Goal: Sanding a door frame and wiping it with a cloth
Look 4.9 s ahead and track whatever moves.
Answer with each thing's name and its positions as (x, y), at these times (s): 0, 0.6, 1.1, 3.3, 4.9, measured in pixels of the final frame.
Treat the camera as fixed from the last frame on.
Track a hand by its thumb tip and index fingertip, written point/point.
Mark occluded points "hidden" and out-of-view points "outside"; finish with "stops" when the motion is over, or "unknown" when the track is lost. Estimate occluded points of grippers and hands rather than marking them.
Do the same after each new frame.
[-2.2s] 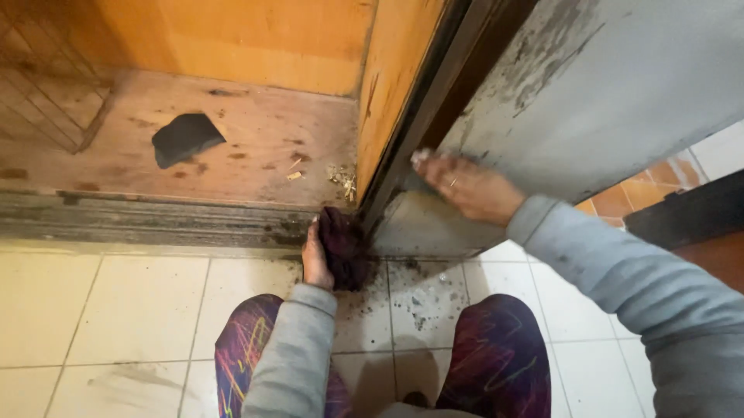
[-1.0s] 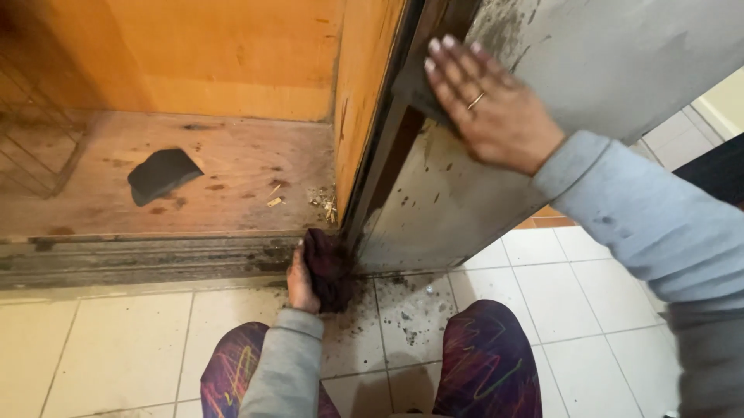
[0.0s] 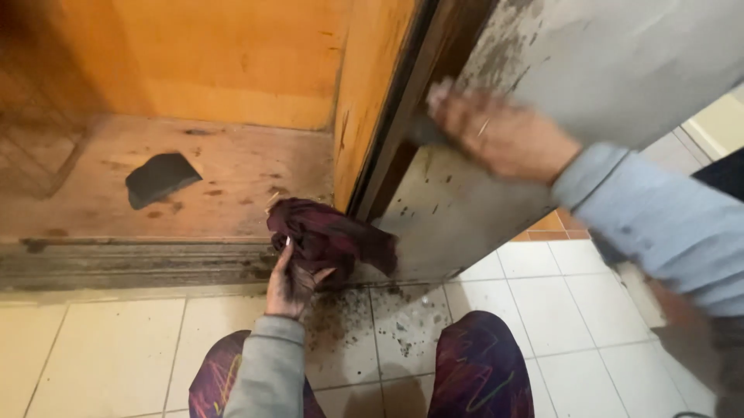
maroon cloth: (325, 237) (318, 269) (326, 271) hidden (411, 161)
rectangular black sandpaper sheet: (430, 123) (439, 100) (417, 126) (499, 256) (489, 257)
left hand: (284, 240)/(306, 233) (274, 236)/(304, 234) (320, 287)/(323, 253) unknown
right hand: (467, 137)/(439, 106) (465, 126)/(442, 90) (458, 141)/(432, 109) (487, 265)/(505, 238) (481, 270)/(494, 245)

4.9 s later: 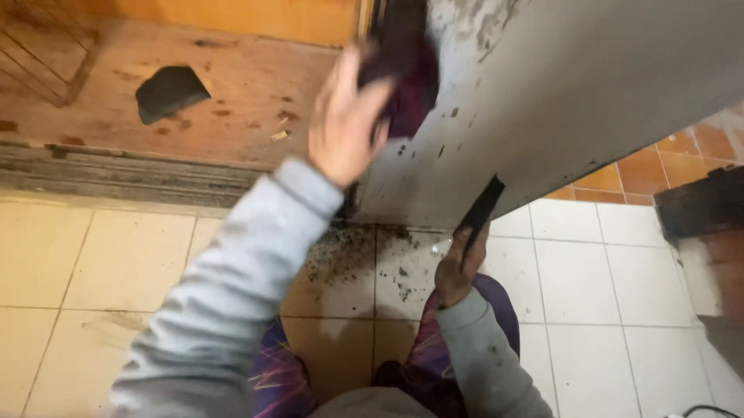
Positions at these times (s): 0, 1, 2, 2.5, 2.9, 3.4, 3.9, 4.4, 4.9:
maroon cloth: (403, 81) hidden outside outside (368, 57) (358, 151) (345, 240) (340, 239) (273, 206)
rectangular black sandpaper sheet: (480, 212) (501, 219) (480, 206) (489, 218) (497, 217) (500, 211) (509, 216) (458, 238) (403, 232)
right hand: (468, 226)/(490, 200) (489, 245)/(488, 217) (463, 221)/(475, 192) (478, 233)/(486, 205) (482, 233)/(498, 205) (484, 220)/(504, 195) (498, 228)/(503, 210) (493, 243)/(474, 225) (434, 236)/(397, 213)

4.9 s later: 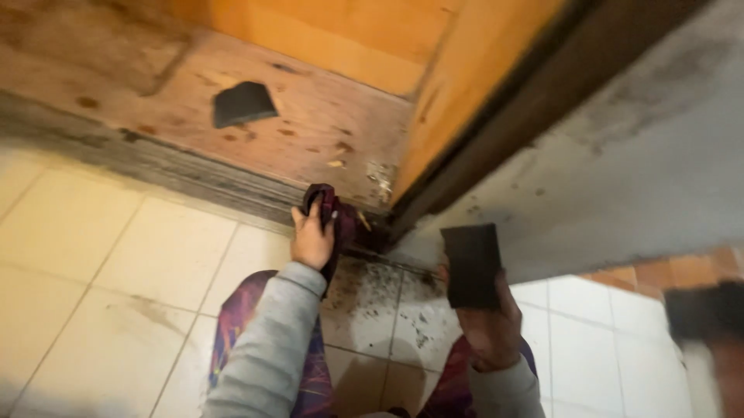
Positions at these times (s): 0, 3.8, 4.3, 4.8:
maroon cloth: (331, 221) hidden hidden (175, 295)
round beige plastic basin: hidden outside (296, 56) (339, 138)
right hand: (501, 274)/(469, 248) outside (346, 113)/(348, 127) (362, 189)/(357, 191)

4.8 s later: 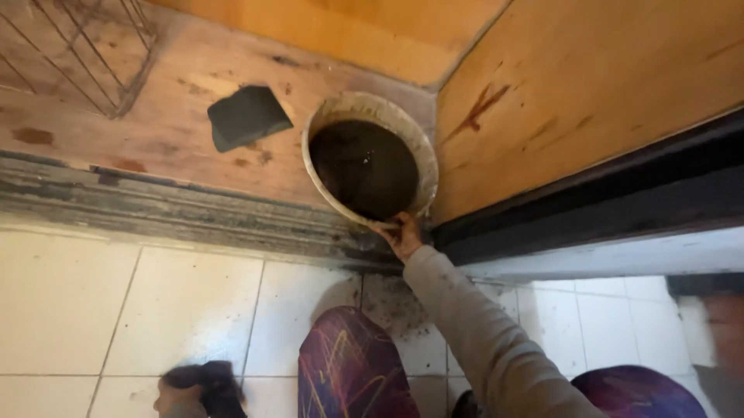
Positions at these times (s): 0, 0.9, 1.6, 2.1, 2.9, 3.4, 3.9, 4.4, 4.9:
maroon cloth: (212, 387) (212, 390) (192, 403) (237, 372) (345, 300) (360, 295) (372, 291) (392, 298) (383, 291)
rectangular black sandpaper sheet: hidden hidden (367, 181) (393, 171) (381, 190) (597, 250) (600, 233) (584, 208) (547, 221)
left hand: (206, 390)/(191, 376) (210, 391)/(188, 380) (187, 394)/(154, 386) unknown
right hand: (394, 211)/(384, 212) (387, 171)/(384, 151) (370, 173)/(366, 165) (414, 166)/(414, 166) (401, 185)/(388, 183) (592, 276)/(601, 252) (590, 252)/(573, 225) (565, 227)/(554, 200) (532, 235)/(537, 213)

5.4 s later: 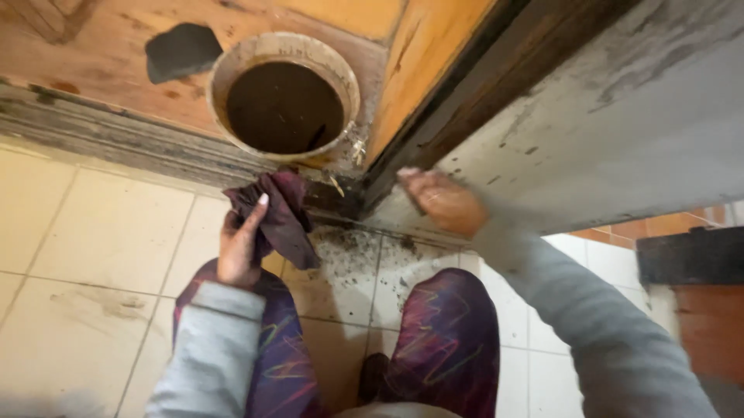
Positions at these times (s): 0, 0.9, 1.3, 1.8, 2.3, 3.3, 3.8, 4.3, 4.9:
maroon cloth: (276, 215) (284, 216) (286, 214) (293, 217) (273, 211) (288, 217) (315, 176) (291, 163) (290, 162)
rectangular black sandpaper sheet: (416, 190) (485, 131) (441, 156) (417, 194) (460, 156) (415, 194) (467, 138) (432, 184) (448, 151)
left hand: (266, 196)/(255, 205) (265, 193)/(256, 193) (271, 199)/(259, 198) (275, 203)/(264, 203) (258, 192)/(243, 195) (265, 196)/(258, 195) (290, 153)/(279, 159) (265, 140)/(257, 141) (263, 145)/(261, 142)
right hand: (427, 175)/(425, 166) (460, 159)/(462, 126) (442, 173)/(435, 158) (423, 204)/(404, 184) (446, 161)/(443, 141) (426, 192)/(411, 178) (438, 152)/(456, 116) (443, 188)/(430, 169) (453, 170)/(450, 139)

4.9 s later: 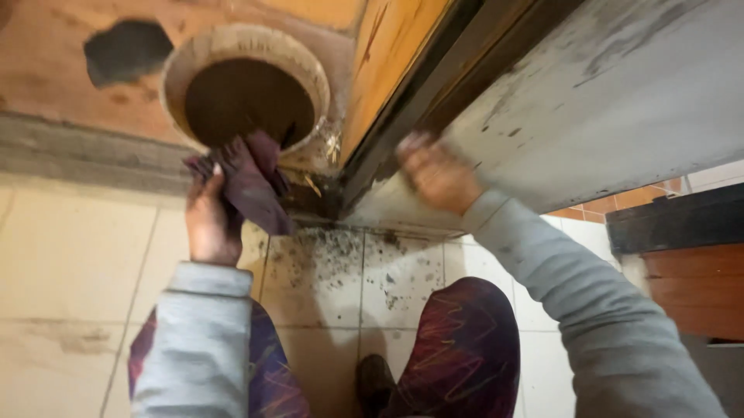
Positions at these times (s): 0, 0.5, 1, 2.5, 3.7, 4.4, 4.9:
maroon cloth: (248, 180) (255, 183) (268, 194) (273, 193) (277, 196) (271, 193) (268, 203)
rectangular black sandpaper sheet: (415, 156) (412, 166) (487, 99) (450, 156) (383, 196) (381, 209) (378, 220)
left hand: (215, 165)/(212, 160) (232, 166)/(225, 164) (243, 169)/(234, 168) (244, 189)/(241, 191) (252, 188)/(250, 193) (244, 184)/(246, 189) (239, 180)/(242, 188)
right hand: (422, 176)/(415, 143) (424, 167)/(409, 150) (462, 117)/(462, 85) (419, 170)/(422, 153) (386, 209)/(370, 188) (391, 208)/(382, 194) (387, 228)/(370, 210)

